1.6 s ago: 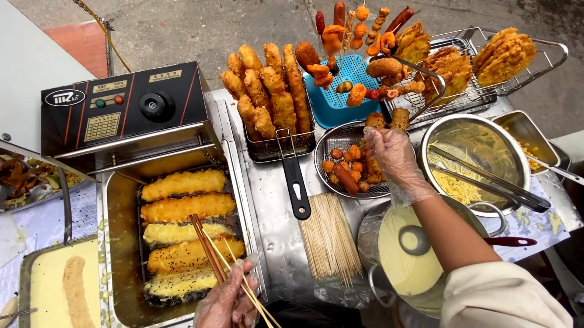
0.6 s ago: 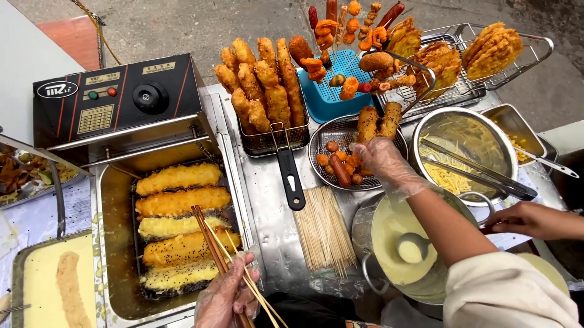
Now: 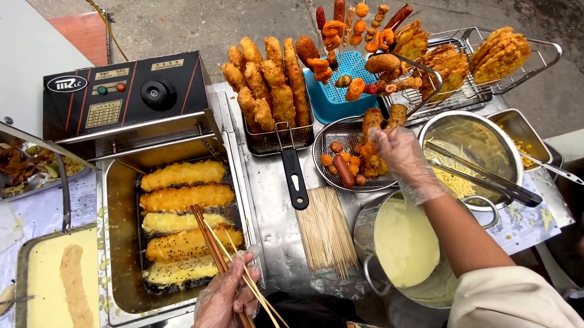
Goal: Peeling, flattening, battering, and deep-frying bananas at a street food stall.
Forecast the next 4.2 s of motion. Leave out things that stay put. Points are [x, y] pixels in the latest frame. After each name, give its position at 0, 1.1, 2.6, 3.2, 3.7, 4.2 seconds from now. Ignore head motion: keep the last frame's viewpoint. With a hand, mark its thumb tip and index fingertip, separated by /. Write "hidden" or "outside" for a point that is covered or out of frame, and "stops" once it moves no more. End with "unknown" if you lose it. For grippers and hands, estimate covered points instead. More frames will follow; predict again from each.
pair of brown wooden chopsticks: [219, 259] [222, 262] [222, 262] [248, 257] [241, 259] [265, 256]
bamboo skewer with orange fried balls: [367, 149] [362, 153] [365, 138] [352, 168] stops
bamboo skewer for orange fried balls: [241, 275] [242, 277] [243, 275] [280, 283] [345, 198] [320, 216]
bare bamboo skewer: [253, 282] [253, 283] [254, 281] [283, 294] [262, 273] [280, 273]
left hand: [238, 259]/[256, 255] [241, 262]/[257, 257] [241, 259]/[258, 255] [265, 251]/[282, 246] [262, 254]/[279, 246] [287, 264]/[305, 271]
right hand: [377, 133]/[371, 144] [359, 136]/[368, 153] [377, 131]/[375, 133] [308, 272]/[274, 290] [371, 190]/[350, 205] [316, 204]/[312, 213]

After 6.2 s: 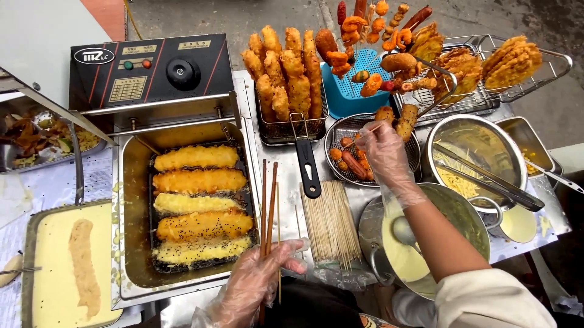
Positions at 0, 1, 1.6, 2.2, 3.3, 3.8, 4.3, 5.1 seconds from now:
bamboo skewer for orange fried balls: [361, 138] [393, 148] [395, 146] [380, 144] [349, 131] [360, 129] [350, 153] [355, 163]
bare bamboo skewer: [279, 244] [281, 240] [278, 240] [278, 241] [278, 243] [276, 243] [276, 244] [290, 264]
left hand: [287, 247]/[304, 244] [288, 239]/[304, 240] [286, 240]/[302, 241] [284, 239]/[300, 240] [285, 242]/[301, 241] [283, 242]/[300, 242] [285, 243]/[300, 242] [287, 227]/[305, 223]
right hand: [364, 128]/[364, 131] [407, 131]/[405, 140] [403, 136]/[402, 140] [398, 129]/[396, 135] [351, 137]/[342, 130] [357, 129]/[359, 131] [336, 164]/[334, 148] [292, 266]/[280, 266]

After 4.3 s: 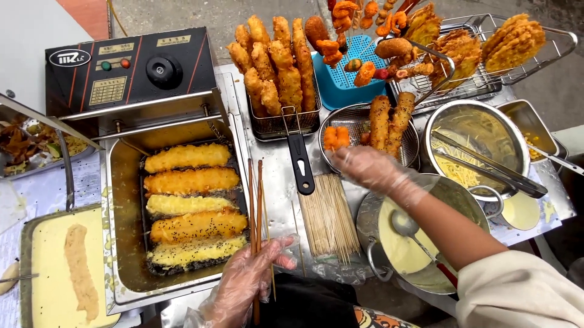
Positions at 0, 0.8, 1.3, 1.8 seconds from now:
pair of brown wooden chopsticks: [255, 237] [258, 230] [256, 231] [294, 231]
bamboo skewer for orange fried balls: [342, 146] [346, 157] stops
bare bamboo skewer: [268, 242] [281, 263] [395, 155] [329, 227]
left hand: [277, 241]/[293, 239] [277, 225]/[298, 220] [274, 230]/[294, 225] [296, 243]/[323, 255]
right hand: [328, 157]/[327, 141] [283, 266]/[269, 267] [418, 148]/[410, 150] [341, 191]/[340, 199]

